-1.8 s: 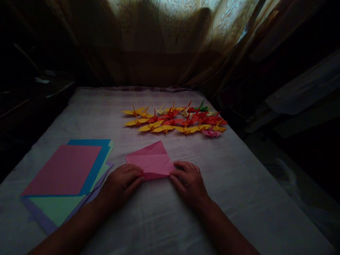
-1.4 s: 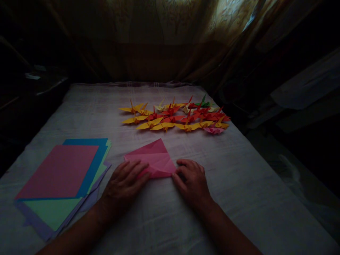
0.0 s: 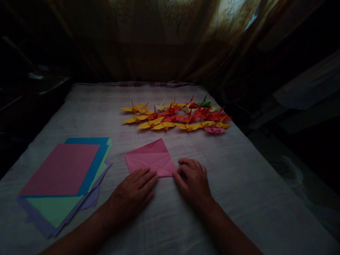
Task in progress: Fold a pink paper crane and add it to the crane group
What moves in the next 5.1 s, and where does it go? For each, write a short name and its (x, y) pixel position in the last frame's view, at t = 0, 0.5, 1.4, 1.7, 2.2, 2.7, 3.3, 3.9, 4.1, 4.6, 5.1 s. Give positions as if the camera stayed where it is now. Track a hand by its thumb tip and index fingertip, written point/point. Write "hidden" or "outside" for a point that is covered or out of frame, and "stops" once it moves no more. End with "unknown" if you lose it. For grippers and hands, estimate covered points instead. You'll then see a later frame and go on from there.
creased pink origami paper: (151, 159) (152, 159) (151, 158) (150, 159) (151, 159) (151, 158) (150, 160) (149, 161) (151, 159) (161, 161) (161, 167)
left hand: (152, 191)/(159, 178) (152, 190)/(159, 178) (152, 189)/(159, 178) (152, 190)/(159, 178) (152, 191)/(159, 178) (152, 190)/(159, 178) (146, 192)/(153, 178) (138, 187)/(140, 186) (153, 190)/(157, 176) (152, 173)/(151, 169) (148, 176)/(153, 176)
right hand: (177, 171)/(178, 175) (178, 172)/(178, 174) (178, 172)/(172, 172) (166, 172)/(171, 173) (165, 172)/(171, 173) (182, 168)/(180, 169) (169, 174)/(168, 177) (170, 175)/(168, 175) (172, 175)/(168, 172) (172, 184)/(162, 183) (176, 179)/(172, 180)

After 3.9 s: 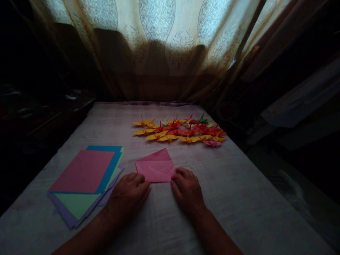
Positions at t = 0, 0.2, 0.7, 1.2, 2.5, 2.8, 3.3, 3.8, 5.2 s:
creased pink origami paper: (157, 167) (158, 166) (167, 167) (167, 174) (166, 168) stops
left hand: (148, 187)/(149, 188) (159, 193)/(163, 181) (159, 178)/(157, 175) (155, 181)/(159, 181) (144, 194)/(161, 187) (151, 198)/(162, 186) (152, 196)/(160, 188) (149, 187)/(155, 185) (142, 199)/(154, 191)
right hand: (174, 181)/(172, 181) (176, 181)/(173, 178) (176, 187)/(168, 186) (180, 184)/(176, 186) (174, 167)/(172, 162) (174, 167)/(173, 162) (172, 170)/(168, 166) (168, 174)/(168, 167) (158, 183)/(168, 165)

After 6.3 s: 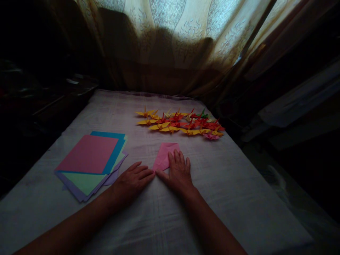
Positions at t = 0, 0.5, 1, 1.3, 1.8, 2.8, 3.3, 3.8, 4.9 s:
creased pink origami paper: (166, 156) (167, 156) (167, 157) (167, 156) (167, 157) (166, 157) (160, 160) (164, 161) (164, 156)
left hand: (146, 180)/(155, 176) (146, 181)/(154, 178) (145, 180)/(155, 178) (144, 180)/(155, 178) (143, 182)/(156, 177) (155, 154)/(164, 149) (143, 162)/(150, 161) unknown
right hand: (159, 169)/(169, 153) (165, 164)/(174, 149) (183, 151)/(186, 143) (157, 178)/(153, 162) (178, 152)/(177, 143) (180, 163)/(176, 150) (179, 162)/(171, 145) (179, 161)/(177, 145) (178, 161)/(175, 159)

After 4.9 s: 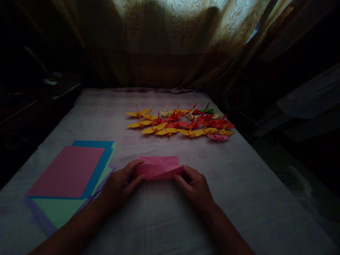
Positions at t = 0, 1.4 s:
left hand: (142, 175)/(142, 164) (157, 203)/(163, 177)
right hand: (176, 176)/(173, 171) (166, 184)/(168, 164)

